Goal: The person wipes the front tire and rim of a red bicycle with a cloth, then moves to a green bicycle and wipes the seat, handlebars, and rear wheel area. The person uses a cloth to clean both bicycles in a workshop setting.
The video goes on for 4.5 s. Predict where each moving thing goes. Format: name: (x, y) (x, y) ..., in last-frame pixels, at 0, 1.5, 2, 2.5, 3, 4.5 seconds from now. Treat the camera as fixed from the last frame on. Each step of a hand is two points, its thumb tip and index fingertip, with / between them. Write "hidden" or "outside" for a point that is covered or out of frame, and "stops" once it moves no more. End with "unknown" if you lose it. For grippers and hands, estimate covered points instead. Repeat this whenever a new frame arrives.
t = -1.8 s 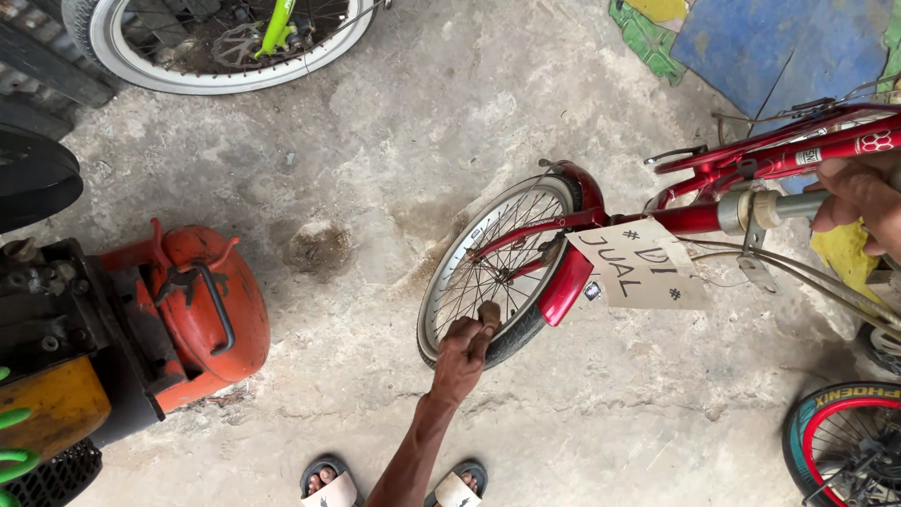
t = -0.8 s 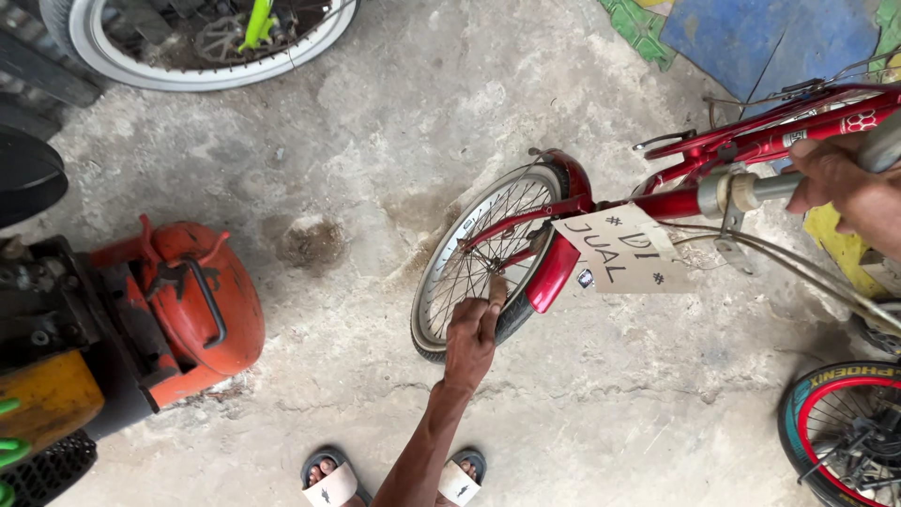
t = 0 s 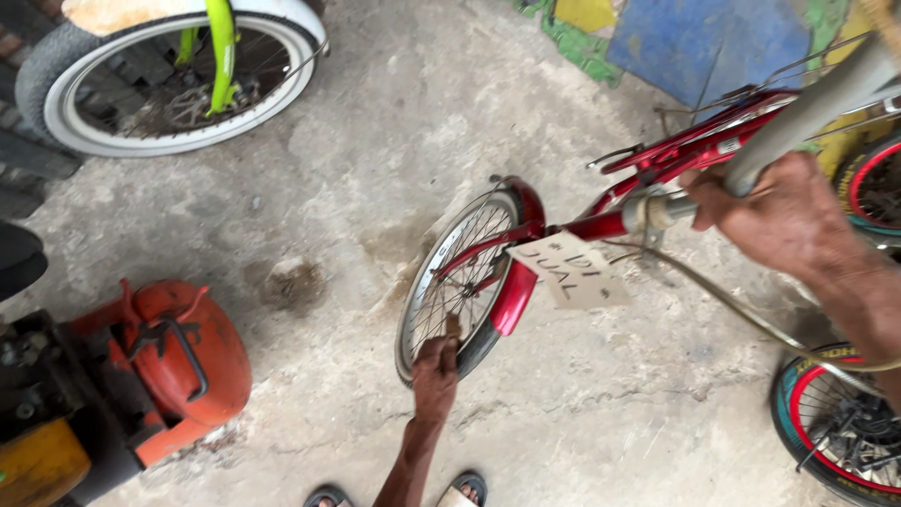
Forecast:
small brown cloth: (452, 327) (457, 343) (476, 323) (513, 346) (416, 404) (412, 352)
red bicycle with cardboard sign: (662, 183) (655, 197) (650, 203) (652, 206) (653, 214) (631, 218)
left hand: (451, 340)/(451, 341) (442, 347)/(450, 346) (474, 343)/(469, 347) (495, 366)/(503, 351) (413, 414)/(432, 404) (411, 353)/(424, 357)
right hand: (690, 190)/(697, 218) (726, 160)/(732, 188) (731, 172)/(734, 205) (734, 171)/(738, 199) (724, 187)/(731, 219) (700, 181)/(710, 206)

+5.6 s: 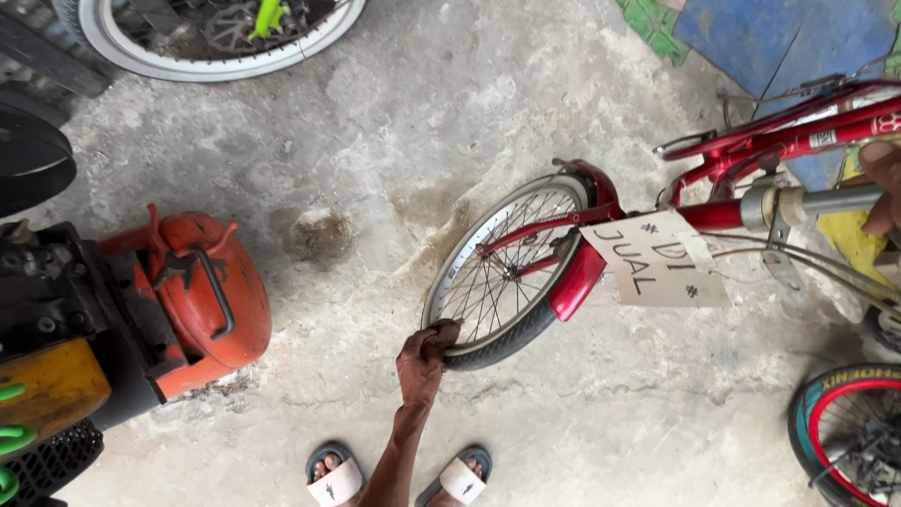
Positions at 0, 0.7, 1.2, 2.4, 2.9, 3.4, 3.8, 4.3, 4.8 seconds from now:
small brown cloth: (445, 332) (464, 328) (462, 328) (452, 327) (452, 331) (438, 319) (437, 320) (456, 330) (457, 332)
red bicycle with cardboard sign: (732, 176) (793, 173) (787, 165) (705, 194) (699, 189) (691, 188) (689, 186) (690, 183) (675, 194)
left hand: (429, 336)/(434, 324) (455, 345)/(469, 330) (450, 343)/(459, 329) (440, 343)/(447, 325) (444, 332)/(462, 331) (424, 316)/(437, 321) (432, 331)/(440, 332) (447, 338)/(459, 338) (446, 342)/(453, 340)
right hand: (813, 144)/(815, 174) (816, 178)/(834, 206) (844, 263)/(892, 217) (497, 335)/(501, 320) (504, 337)/(506, 319) (508, 340)/(511, 318) (510, 340)/(513, 319) (501, 358)/(508, 335) (465, 365)/(469, 353)

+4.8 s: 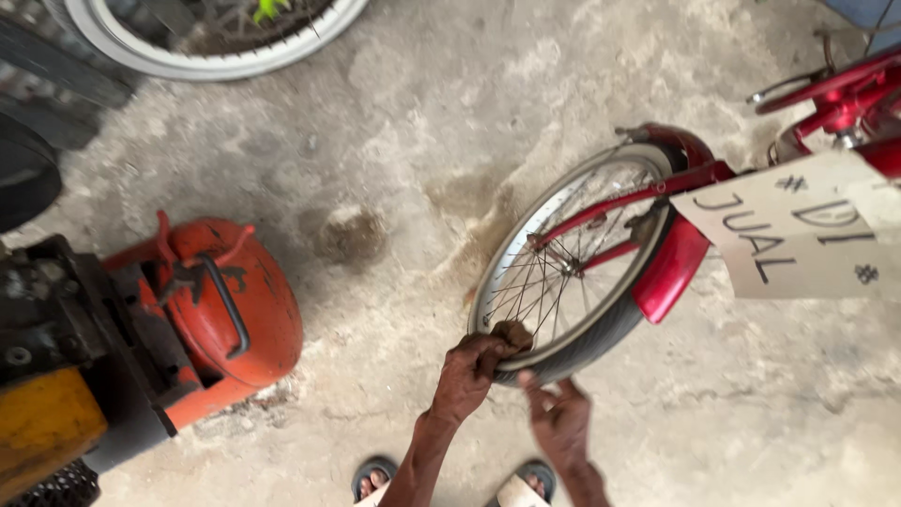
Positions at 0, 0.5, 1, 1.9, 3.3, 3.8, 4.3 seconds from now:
small brown cloth: (511, 337) (489, 316) (540, 352) (509, 332) (513, 358) (610, 349) (661, 296)
red bicycle with cardboard sign: (802, 141) (680, 210) (657, 232) (672, 219) (727, 175) outside outside
left hand: (498, 349)/(507, 346) (485, 329)/(490, 322) (524, 375)/(534, 363) (502, 342)/(507, 340) (505, 372)/(514, 366) (586, 362)/(601, 350) (643, 394)/(628, 346)
right hand: (523, 375)/(526, 361) (531, 393)/(547, 367) (520, 393)/(532, 373) (549, 397)/(565, 368) (532, 389)/(539, 378) (617, 403)/(636, 355) (647, 338)/(649, 313)

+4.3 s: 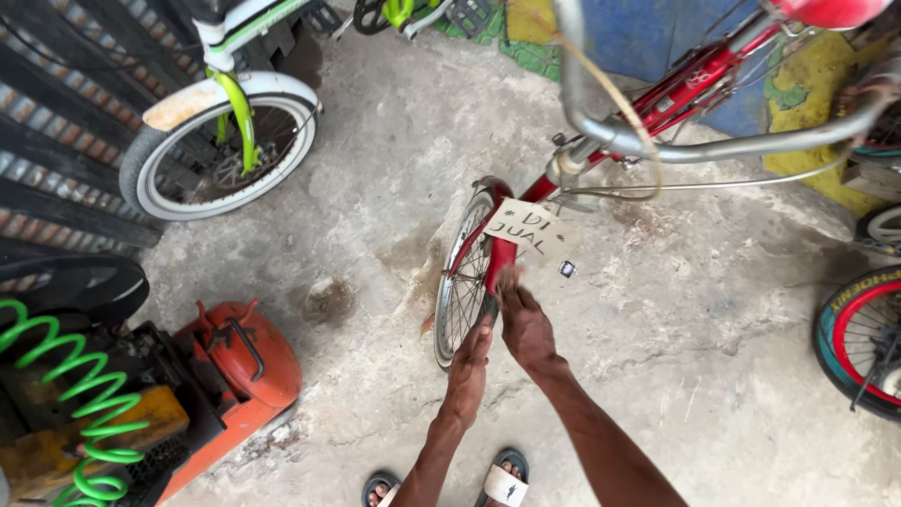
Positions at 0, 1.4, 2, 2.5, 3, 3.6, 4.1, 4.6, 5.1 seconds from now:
small brown cloth: (507, 282) (632, 148) (810, 62) outside outside outside (820, 5) (795, 32) outside
red bicycle with cardboard sign: (641, 115) (641, 115) (641, 115) (641, 115) (633, 121) (638, 140) (633, 178) (665, 150) (661, 145)
left hand: (484, 330)/(489, 314) (685, 252)/(666, 249) outside outside (814, 110)/(772, 124) (827, 229)/(809, 244) (844, 297)/(822, 303) (889, 27)/(831, 11) outside
right hand: (505, 308)/(505, 294) (643, 190)/(616, 128) outside/(895, 259) outside outside outside (816, 10)/outside (810, 50)/(780, 29) outside

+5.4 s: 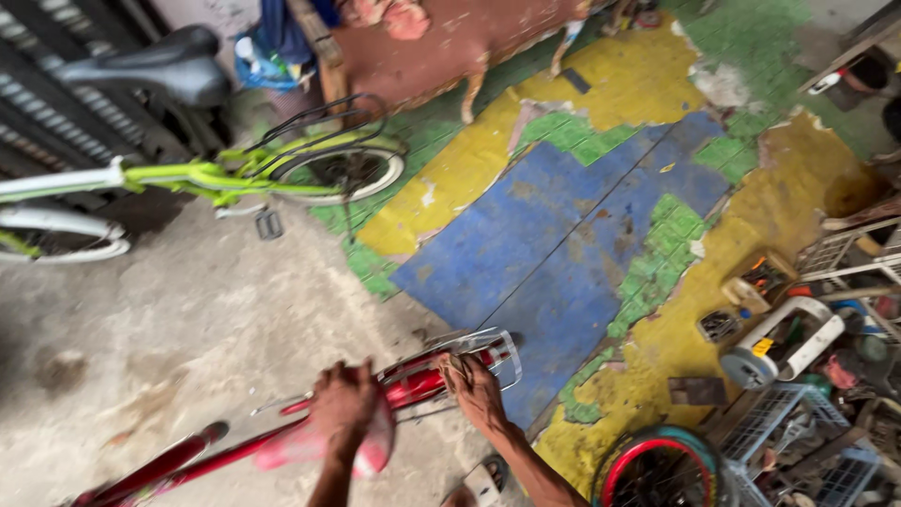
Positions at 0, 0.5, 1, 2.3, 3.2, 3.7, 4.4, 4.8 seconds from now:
small brown cloth: (445, 365) (511, 298) (492, 213) (359, 113) (187, 120) (193, 173) (228, 164) (245, 159)
red bicycle with cardboard sign: (268, 439) (277, 433) (258, 441) (187, 436) stops
left hand: (367, 361)/(338, 361) (353, 370)/(332, 372) (360, 416)/(354, 387) (287, 164)/(261, 179) (138, 67)/(131, 75) (150, 81)/(138, 83) (143, 61)/(136, 62) (145, 57)/(139, 63)
right hand: (448, 366)/(446, 356) (518, 297)/(514, 301) (503, 204)/(496, 214) (367, 116)/(365, 121) (213, 147)/(197, 122) (193, 175)/(189, 172) (193, 163)/(189, 161) (246, 160)/(246, 158)

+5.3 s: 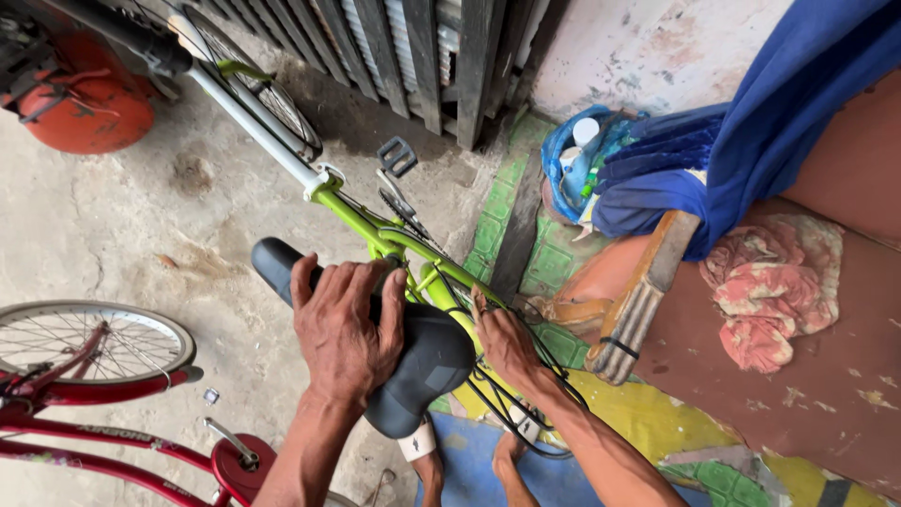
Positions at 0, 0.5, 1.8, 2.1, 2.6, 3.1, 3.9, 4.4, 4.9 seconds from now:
small brown cloth: (479, 300) (449, 302) (497, 323) (530, 350) (573, 430) (480, 380) (515, 374) (577, 419) (497, 364)
left hand: (399, 274)/(390, 265) (395, 275)/(387, 265) (392, 268)/(382, 271) (394, 264)/(384, 270) (396, 258)/(384, 271) (391, 254)/(383, 264) (386, 249)/(374, 270) (371, 259)/(365, 267) (368, 261)/(359, 274)
right hand: (475, 323)/(477, 300) (433, 297)/(430, 299) (516, 367)/(519, 328) (558, 394)/(550, 356) (567, 468)/(559, 440) (506, 415)/(495, 385) (514, 390)/(500, 361) (588, 409)/(583, 407) (498, 391)/(485, 372)

